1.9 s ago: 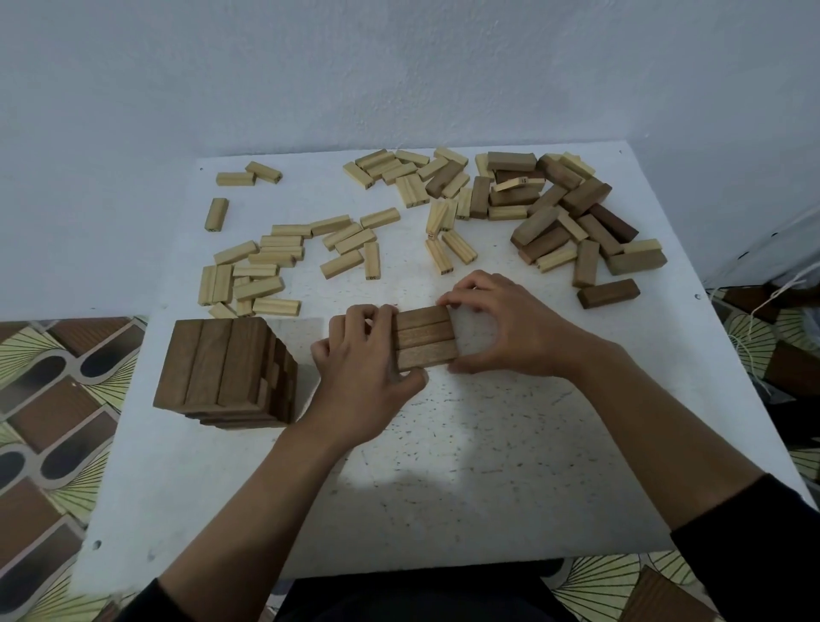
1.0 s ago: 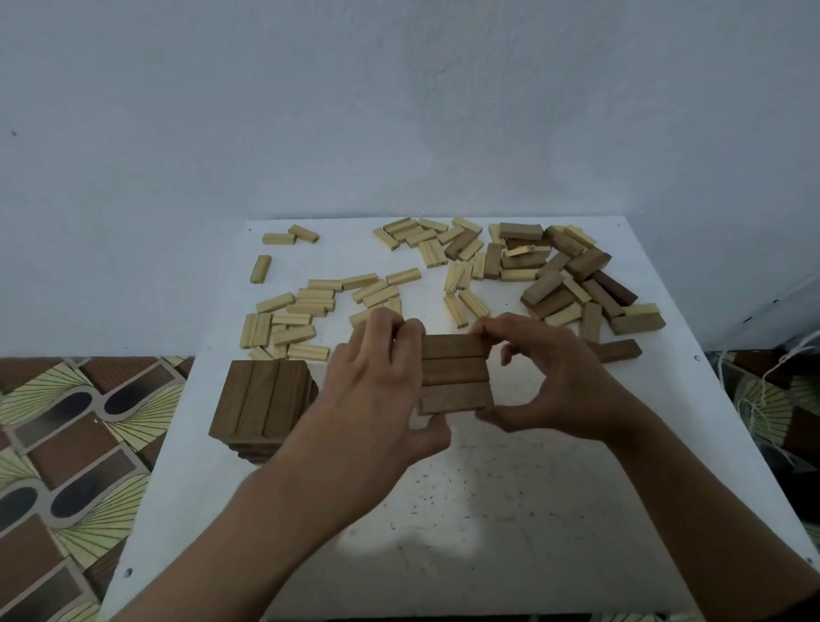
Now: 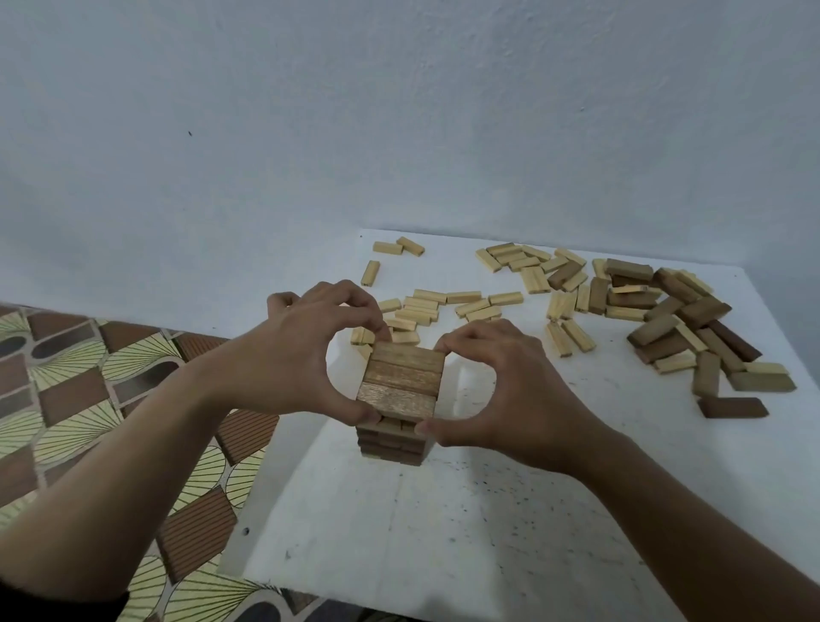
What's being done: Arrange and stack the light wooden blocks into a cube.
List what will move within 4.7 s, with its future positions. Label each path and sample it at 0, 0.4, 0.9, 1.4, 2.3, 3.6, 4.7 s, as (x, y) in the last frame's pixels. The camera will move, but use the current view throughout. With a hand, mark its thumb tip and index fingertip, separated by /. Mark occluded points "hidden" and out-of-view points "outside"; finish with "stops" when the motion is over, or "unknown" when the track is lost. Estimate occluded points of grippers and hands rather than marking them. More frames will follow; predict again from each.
left hand: (383, 422)/(393, 347) (381, 425)/(391, 350) (377, 429)/(384, 346) (332, 352)/(357, 328) (339, 392)/(367, 346) (388, 433)/(378, 351) (390, 428)/(381, 345)
right hand: (412, 427)/(426, 344) (411, 430)/(423, 352) (408, 432)/(422, 349) (449, 392)/(454, 343) (411, 430)/(442, 362) (437, 344)/(413, 351) (436, 350)/(412, 354)

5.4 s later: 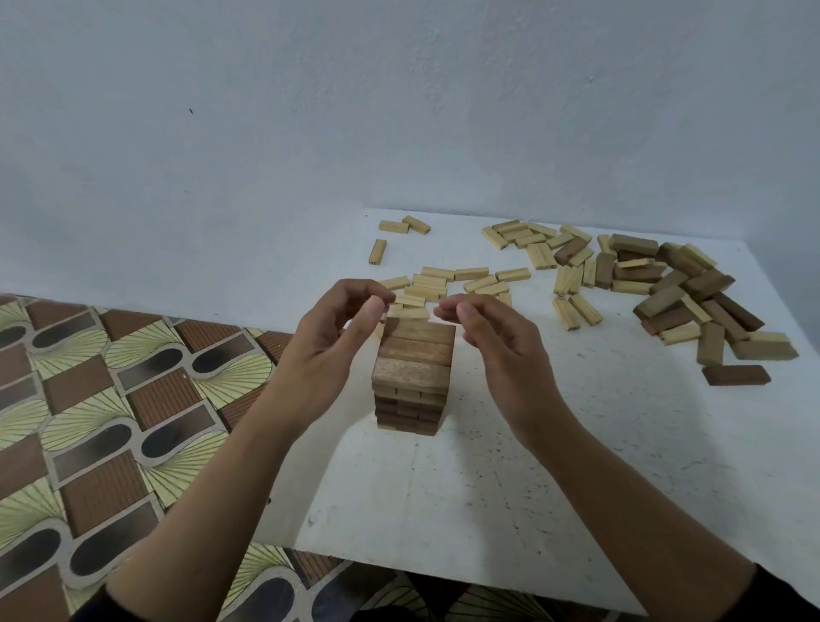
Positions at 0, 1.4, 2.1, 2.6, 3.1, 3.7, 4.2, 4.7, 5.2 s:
grey-brown wooden block: (660, 301) (671, 298) (622, 347) (583, 369) (561, 373) (546, 386) (549, 396) (549, 400) (553, 408)
medium brown wooden block: (668, 319) hidden (651, 337) (598, 380) (577, 382) (561, 388) (563, 397) (565, 401) (569, 409)
dark reddish wooden block: hidden hidden (665, 301) (665, 301) (642, 326) (585, 382) (588, 397) (589, 401) (593, 407)
left hand: (379, 301)/(392, 302) (663, 332)/(677, 295) (611, 376)/(612, 369) (588, 402)/(601, 372) (567, 401)/(573, 378) (564, 414)/(559, 352) (589, 435)/(558, 369) (577, 437)/(550, 365) (581, 440)/(563, 380)
right hand: (465, 307)/(442, 307) (681, 350)/(677, 332) (665, 363)/(649, 355) (642, 341)/(624, 334) (639, 351)/(624, 336) (581, 405)/(585, 343) (574, 431)/(563, 363) (583, 438)/(566, 365) (582, 439)/(564, 383)

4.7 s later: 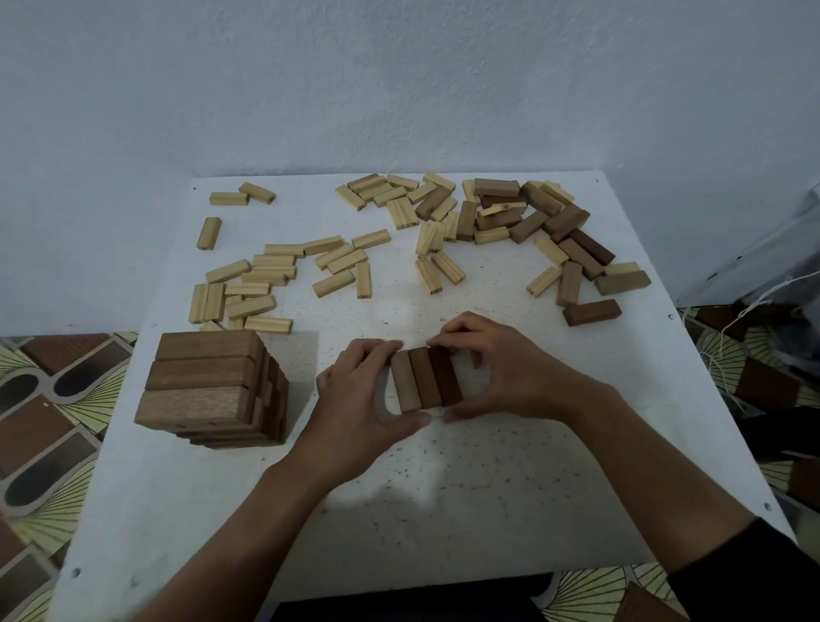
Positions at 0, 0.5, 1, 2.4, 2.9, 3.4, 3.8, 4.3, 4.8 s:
grey-brown wooden block: (405, 381) (409, 389) (408, 390) (183, 326) (155, 365) (158, 371) (152, 374) stops
medium brown wooden block: (425, 377) (429, 385) (428, 386) (224, 326) (191, 363) (194, 367) (189, 371) stops
dark reddish wooden block: (445, 375) (449, 380) (448, 382) (259, 323) (223, 359) (226, 363) (223, 366) stops
left hand: (434, 415)/(406, 341) (439, 417)/(419, 356) (436, 422)/(416, 359) (201, 396)/(210, 279) (164, 424)/(176, 318) (172, 428)/(184, 322) (166, 438)/(188, 317) (45, 361)/(135, 314) (38, 405)/(135, 332)
right hand: (439, 416)/(423, 338) (438, 417)/(422, 358) (439, 422)/(422, 356) (220, 399)/(229, 282) (162, 429)/(191, 317) (161, 438)/(195, 318) (155, 441)/(191, 301) (249, 350)/(239, 310) (241, 353)/(232, 304)

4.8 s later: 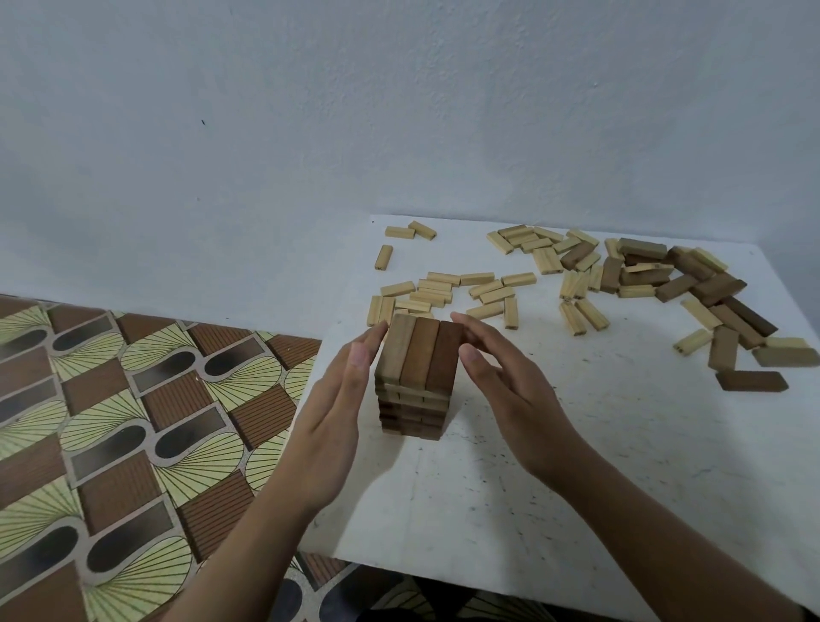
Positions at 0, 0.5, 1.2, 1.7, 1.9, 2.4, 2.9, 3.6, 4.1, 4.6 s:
tan-brown wooden block: (723, 349) (723, 349) (723, 349) (723, 349) (723, 349) (723, 349) (723, 349) (736, 342) (664, 359) (620, 380)
dark brown wooden block: (752, 381) (752, 381) (752, 381) (752, 381) (752, 381) (752, 381) (752, 381) (714, 391) (687, 398) (654, 382)
small light wooden block: (693, 341) (693, 341) (693, 341) (693, 341) (693, 341) (693, 341) (693, 341) (693, 341) (658, 334) (649, 334)
left hand: (354, 349)/(387, 316) (363, 350)/(392, 322) (423, 396)/(378, 286) (429, 396)/(386, 287) (430, 393)/(385, 286) (410, 301)/(413, 287) (607, 289)/(618, 273) (636, 368)/(617, 323) (629, 340)/(627, 320) (631, 407)/(648, 369)
right hand: (466, 344)/(451, 307) (467, 343)/(447, 307) (461, 315)/(425, 316) (454, 319)/(423, 316) (455, 317)/(422, 314) (478, 294)/(457, 297) (599, 295)/(585, 298) (711, 377)/(715, 349) (664, 379)/(656, 365) (705, 346)/(706, 317)

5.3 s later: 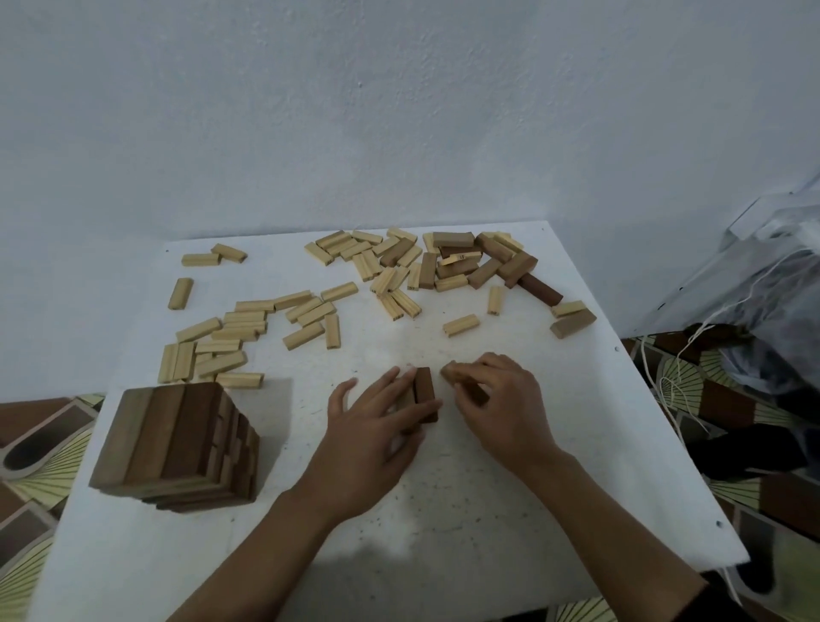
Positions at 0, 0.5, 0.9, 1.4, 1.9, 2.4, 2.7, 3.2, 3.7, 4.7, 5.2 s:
tan-brown wooden block: (405, 400) (384, 427) (377, 441) (373, 455) (380, 456) (379, 451) stops
dark brown wooden block: (425, 394) (402, 419) (396, 434) (383, 433) (380, 435) (377, 431) stops
brown wooden block: (461, 381) (421, 413) (417, 428) (396, 417) (380, 415) (377, 411) stops
left hand: (422, 428)/(441, 395) (404, 455)/(390, 382) (403, 468)/(385, 386) (414, 492)/(372, 384) (383, 471)/(360, 390) (382, 462)/(356, 394) (378, 462)/(341, 394) (360, 460)/(333, 414) (361, 458)/(335, 408) (383, 461)/(343, 380) (380, 459)/(360, 397)
right hand: (456, 386)/(448, 361) (414, 439)/(408, 366) (401, 472)/(390, 404) (377, 443)/(380, 374) (378, 471)/(369, 362) (382, 460)/(387, 380) (389, 455)/(402, 375) (396, 451)/(405, 391) (398, 449)/(407, 389) (394, 452)/(402, 364) (393, 460)/(388, 391)

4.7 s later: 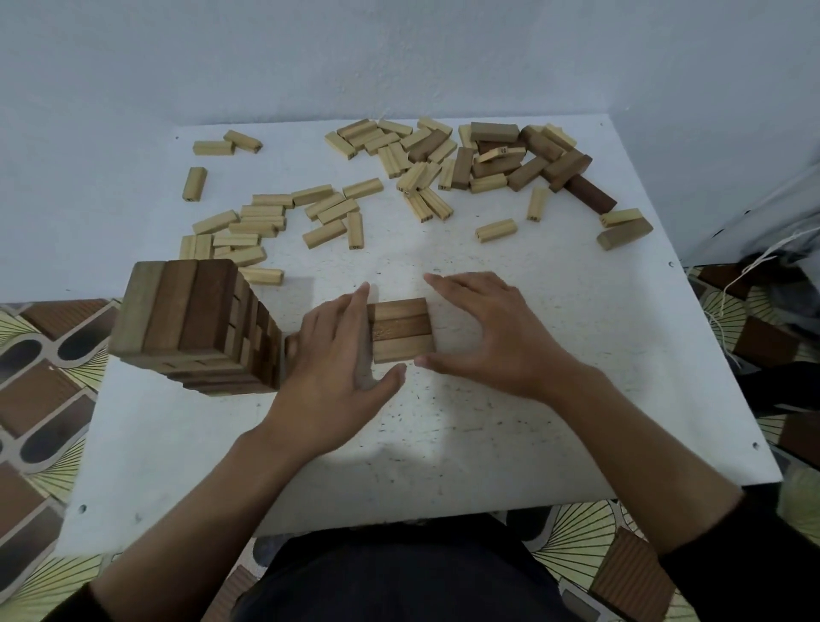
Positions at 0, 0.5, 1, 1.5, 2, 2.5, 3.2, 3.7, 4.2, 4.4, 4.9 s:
tan-brown wooden block: (404, 348) (404, 349) (412, 348) (432, 278) (224, 235) (138, 316) (142, 329) (147, 328) stops
dark brown wooden block: (401, 328) (402, 329) (409, 328) (423, 248) (225, 197) (148, 283) (149, 297) stops
brown wooden block: (398, 309) (401, 309) (406, 308) (419, 218) (217, 157) (142, 251) (144, 265) stops
left hand: (405, 361)/(365, 278) (402, 360)/(382, 298) (412, 359)/(392, 303) (429, 302)/(404, 203) (203, 273)/(213, 153) (129, 352)/(133, 244) (128, 361)/(137, 251) (138, 356)/(137, 248) (136, 357)/(137, 245) (131, 355)/(135, 232) (92, 229)/(131, 223)
right hand: (417, 353)/(430, 265) (415, 362)/(412, 294) (421, 362)/(416, 302) (439, 294)/(433, 208) (274, 269)/(264, 172) (158, 348)/(177, 226) (148, 360)/(179, 246) (154, 362)/(184, 243) (164, 362)/(185, 231) (165, 366)/(178, 214) (188, 257)/(208, 227)

